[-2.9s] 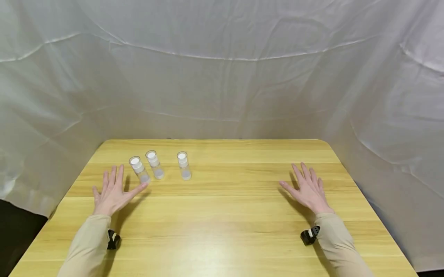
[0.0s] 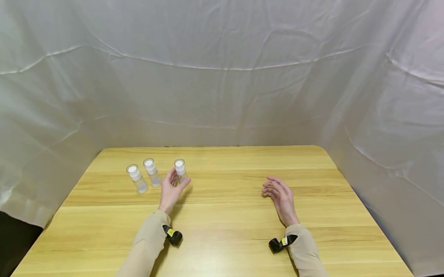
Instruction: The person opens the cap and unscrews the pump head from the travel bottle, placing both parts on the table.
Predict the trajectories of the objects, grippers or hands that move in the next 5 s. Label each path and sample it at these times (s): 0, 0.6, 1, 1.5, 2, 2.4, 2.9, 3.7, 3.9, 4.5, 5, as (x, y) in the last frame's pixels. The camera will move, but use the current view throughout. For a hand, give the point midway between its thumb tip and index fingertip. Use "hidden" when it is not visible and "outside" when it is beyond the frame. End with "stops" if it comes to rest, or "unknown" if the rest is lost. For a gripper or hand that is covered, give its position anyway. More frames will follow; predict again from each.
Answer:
clear travel bottle body: (182, 178) (182, 179) (182, 180) (186, 185) (198, 190) (211, 199) (219, 205) stops
clear plastic cap: (180, 165) (179, 165) (180, 166) (184, 170) (196, 176) (210, 184) (219, 190) stops
white pump head: (180, 168) (180, 168) (181, 169) (184, 174) (196, 179) (210, 187) (219, 193) stops
left hand: (184, 173) (187, 173) (188, 175) (193, 180) (204, 185) (217, 194) (225, 200) stops
right hand: (271, 179) (270, 180) (270, 180) (270, 180) (270, 180) (270, 180) (270, 180) (268, 181) (261, 182) (235, 185) (222, 190)

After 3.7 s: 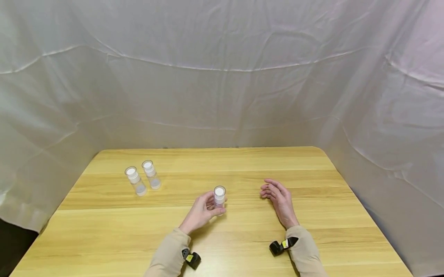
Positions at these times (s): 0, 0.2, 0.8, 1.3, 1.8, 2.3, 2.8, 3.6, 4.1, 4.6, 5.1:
clear plastic cap: (220, 192) (220, 193) (220, 193) (220, 192) (220, 193) (220, 194) (220, 193) (220, 190) (223, 188) (231, 183) (253, 175)
right hand: (268, 182) (261, 184) (235, 186) (223, 192) (219, 196) (219, 197) (220, 197) (220, 195) (223, 191) (230, 184) (250, 176)

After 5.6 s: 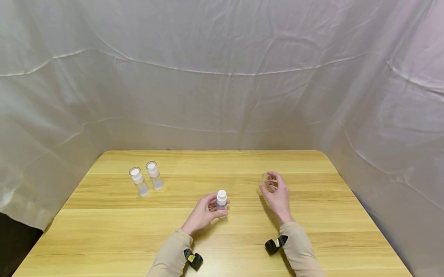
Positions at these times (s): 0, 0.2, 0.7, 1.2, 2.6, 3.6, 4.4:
right hand: (264, 180) (266, 182) (270, 183) (271, 183) (257, 179) (220, 198) (219, 198)

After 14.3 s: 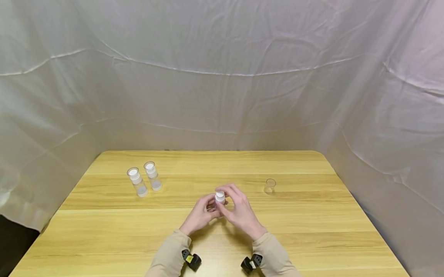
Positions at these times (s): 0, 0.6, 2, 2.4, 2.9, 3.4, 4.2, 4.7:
white pump head: (220, 197) (220, 197) (222, 192) (226, 188) (234, 182) (239, 181) (241, 191) (243, 192)
right hand: (218, 198) (218, 198) (222, 192) (226, 187) (234, 180) (242, 181) (243, 189) (245, 190)

